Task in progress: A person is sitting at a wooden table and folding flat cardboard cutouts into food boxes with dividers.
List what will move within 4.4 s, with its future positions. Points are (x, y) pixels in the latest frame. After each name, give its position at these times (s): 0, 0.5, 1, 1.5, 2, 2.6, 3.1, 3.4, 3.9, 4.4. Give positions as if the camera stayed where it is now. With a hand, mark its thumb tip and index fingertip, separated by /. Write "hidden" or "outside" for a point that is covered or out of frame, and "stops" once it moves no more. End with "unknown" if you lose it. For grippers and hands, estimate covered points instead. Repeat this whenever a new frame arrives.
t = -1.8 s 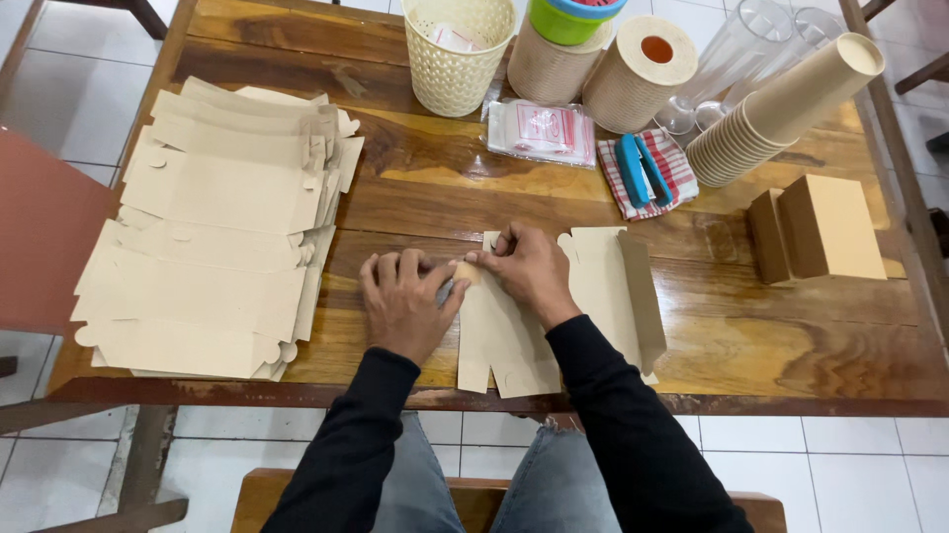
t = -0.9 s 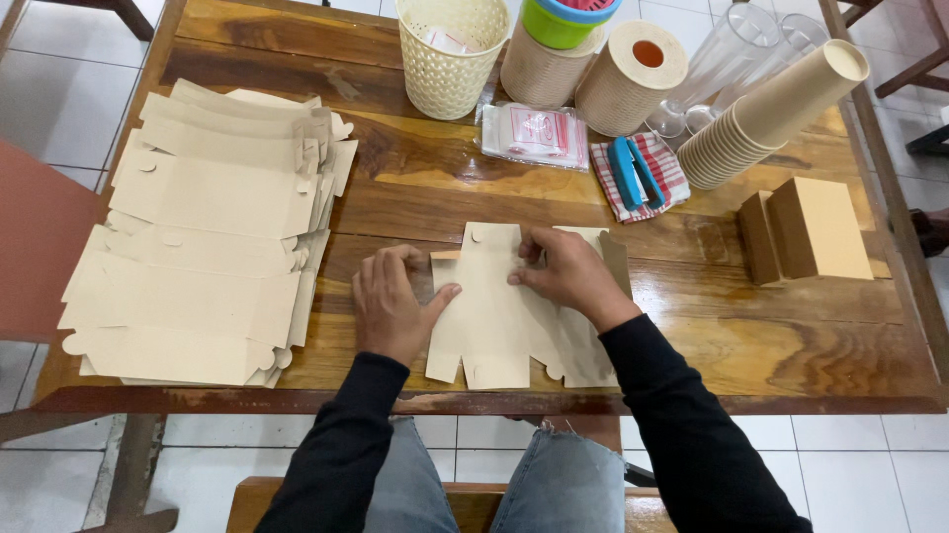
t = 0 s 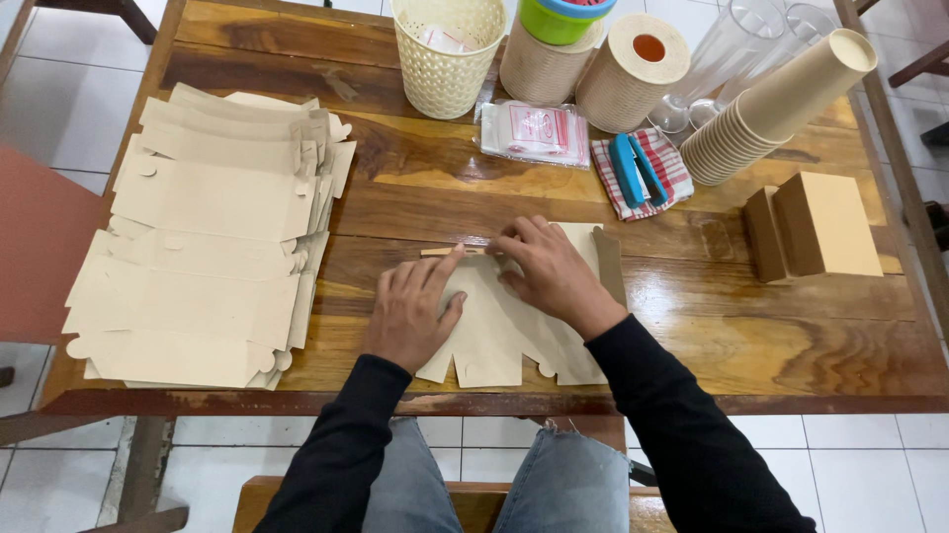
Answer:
left hand: (460, 298)/(459, 253) (463, 298)/(467, 277) (461, 299)/(471, 258) (465, 300)/(473, 253) (468, 301)/(475, 252) (471, 301)/(474, 252) (473, 300)/(473, 250) (471, 300)/(468, 250) (470, 300)/(468, 252) (487, 293)/(481, 295)
right hand: (505, 280)/(499, 257) (490, 287)/(488, 279) (479, 250)/(496, 253) (483, 248)/(503, 249) (513, 250)/(527, 248) (512, 250)/(527, 247) (508, 250)/(524, 246) (483, 252)/(516, 252) (514, 249)/(531, 243) (559, 310)/(553, 283)

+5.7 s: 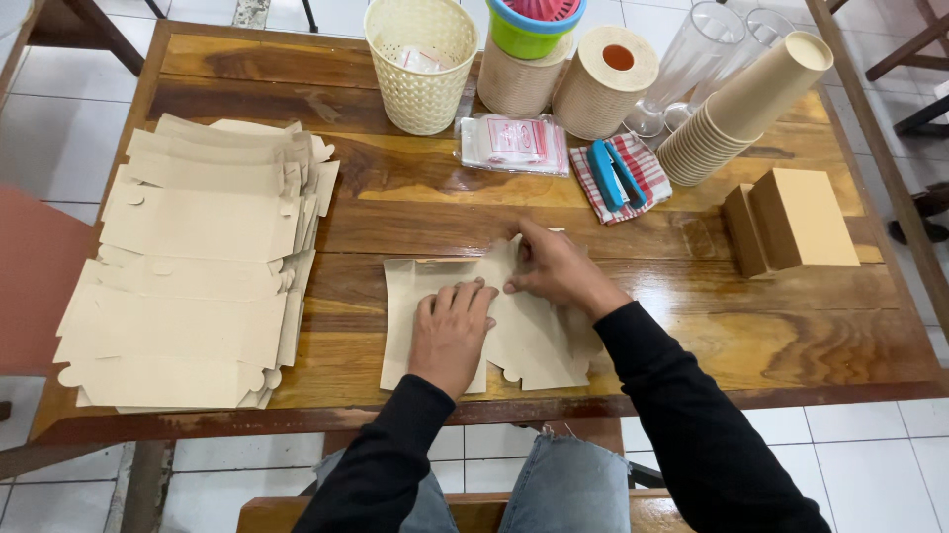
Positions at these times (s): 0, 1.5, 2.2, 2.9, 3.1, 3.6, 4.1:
left hand: (493, 320)/(494, 294) (492, 335)/(491, 262) (500, 328)/(494, 264) (512, 325)/(489, 265) (513, 328)/(483, 293) (514, 326)/(512, 290) (491, 329)/(492, 290)
right hand: (508, 291)/(508, 246) (507, 261)/(525, 257) (510, 261)/(530, 258) (517, 268)/(531, 259) (517, 274)/(533, 261) (526, 286)/(529, 266) (549, 307)/(549, 275)

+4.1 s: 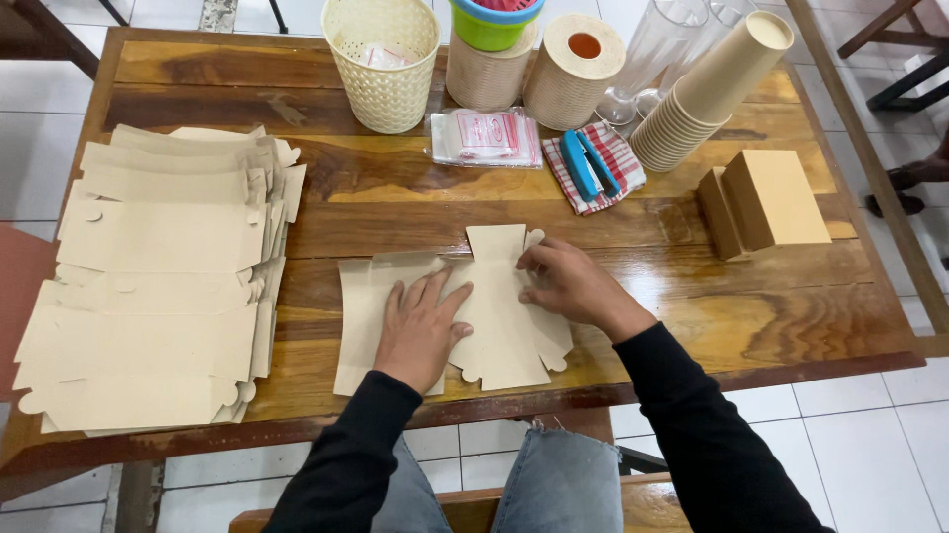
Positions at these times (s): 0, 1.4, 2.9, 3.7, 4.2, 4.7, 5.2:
flat kraft cardboard box cutout: (455, 315) (451, 319) (451, 321) (453, 319) (429, 321) stops
left hand: (470, 328)/(470, 289) (484, 332)/(481, 281) (497, 309)/(484, 265) (505, 315)/(488, 277) (479, 317)/(469, 279) (505, 321)/(502, 282) (504, 329)/(506, 274)
right hand: (527, 303)/(525, 271) (503, 291)/(509, 285) (515, 258)/(532, 259) (523, 262)/(539, 258) (540, 293)/(549, 270) (529, 300)/(518, 220) (533, 296)/(528, 287)

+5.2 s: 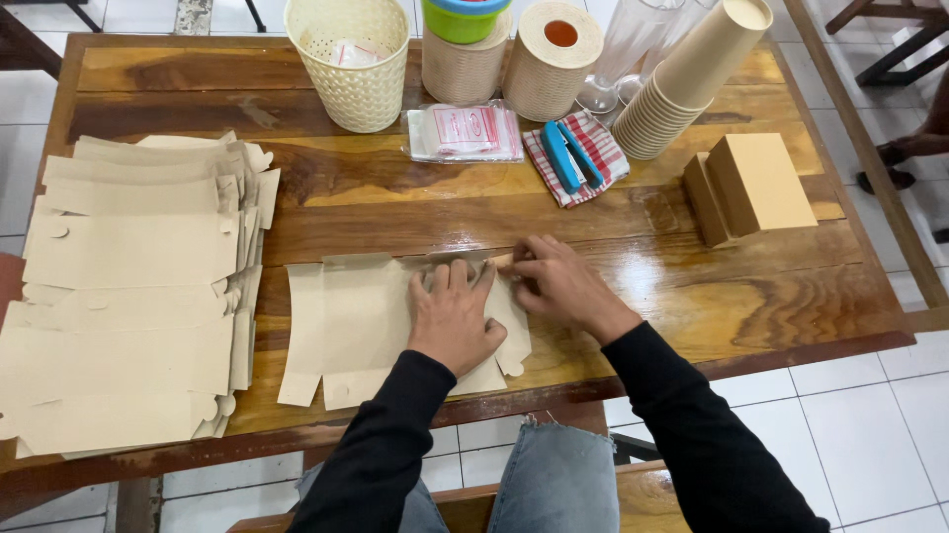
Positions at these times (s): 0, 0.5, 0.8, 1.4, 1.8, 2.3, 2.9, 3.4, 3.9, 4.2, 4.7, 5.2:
flat kraft cardboard box cutout: (408, 324) (407, 322) (407, 322) (407, 323) (407, 323) (408, 322) (410, 321) (433, 316) (470, 324) (468, 321) (473, 309) (478, 305)
left hand: (488, 326)/(488, 270) (491, 327)/(491, 267) (493, 325)/(492, 270) (496, 327)/(492, 275) (493, 325)/(494, 274) (489, 322)/(488, 300) (440, 340)/(433, 303) (441, 357)/(431, 318) (533, 453)/(516, 420) (415, 353)/(412, 346) (368, 302)/(354, 277) (384, 309)/(367, 265)
right hand: (516, 292)/(512, 282) (493, 258)/(510, 250) (509, 255)/(526, 239) (513, 252)/(531, 236) (516, 256)/(527, 238) (505, 259)/(519, 243) (514, 269)/(530, 248) (448, 337)/(451, 304) (439, 342)/(445, 292) (464, 356)/(446, 303) (476, 365)/(446, 331) (515, 339)/(470, 327)

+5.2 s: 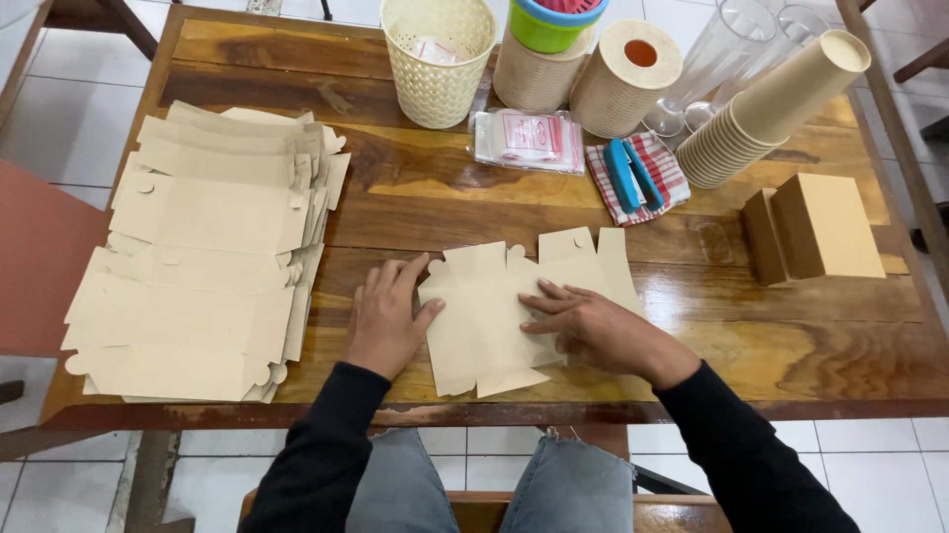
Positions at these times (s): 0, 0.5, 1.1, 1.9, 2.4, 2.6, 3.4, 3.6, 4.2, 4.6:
flat kraft cardboard box cutout: (531, 311) (533, 309) (532, 309) (529, 313) (530, 312) (529, 313) (516, 308) (508, 308) stops
left hand: (437, 302)/(426, 257) (441, 311)/(433, 293) (444, 325)/(440, 302) (429, 319)/(412, 298) (438, 322)/(416, 294) (439, 323)/(418, 296) (430, 321)/(397, 292) (426, 318)/(419, 314) (432, 323)/(432, 305) (430, 323)/(424, 297)
right hand: (563, 350)/(520, 332) (505, 311)/(500, 293) (449, 287)/(460, 282) (428, 290)/(460, 285) (439, 287)/(462, 282) (445, 289)/(464, 283) (527, 320)/(527, 298) (516, 319)/(515, 300) (487, 292)/(451, 231) (480, 324)/(462, 306)

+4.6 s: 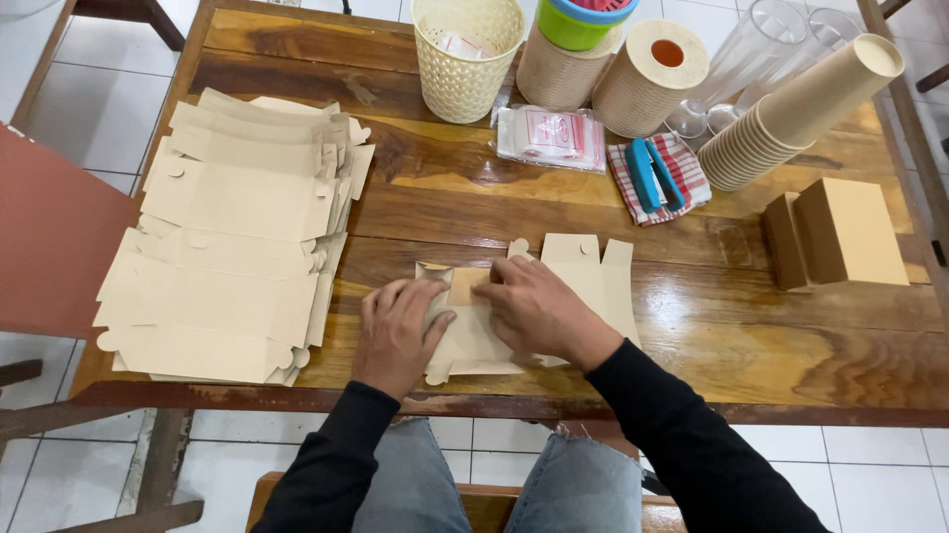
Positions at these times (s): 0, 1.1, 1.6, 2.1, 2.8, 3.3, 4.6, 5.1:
flat kraft cardboard box cutout: (528, 306) (531, 311) (532, 310) (531, 310) (530, 310) (530, 307) (509, 308) (508, 310)
left hand: (450, 316)/(445, 290) (452, 321)/(471, 278) (452, 320)/(471, 279) (453, 321)/(472, 278) (444, 315)/(451, 302) (463, 320)/(466, 306) (478, 321)/(476, 292) (477, 328)/(493, 281)
right hand: (499, 318)/(482, 300) (485, 268)/(510, 263) (502, 269)/(524, 264) (501, 267)/(526, 263) (525, 313)/(521, 302) (526, 312)/(510, 293) (523, 301)/(519, 265) (517, 276)/(521, 271)

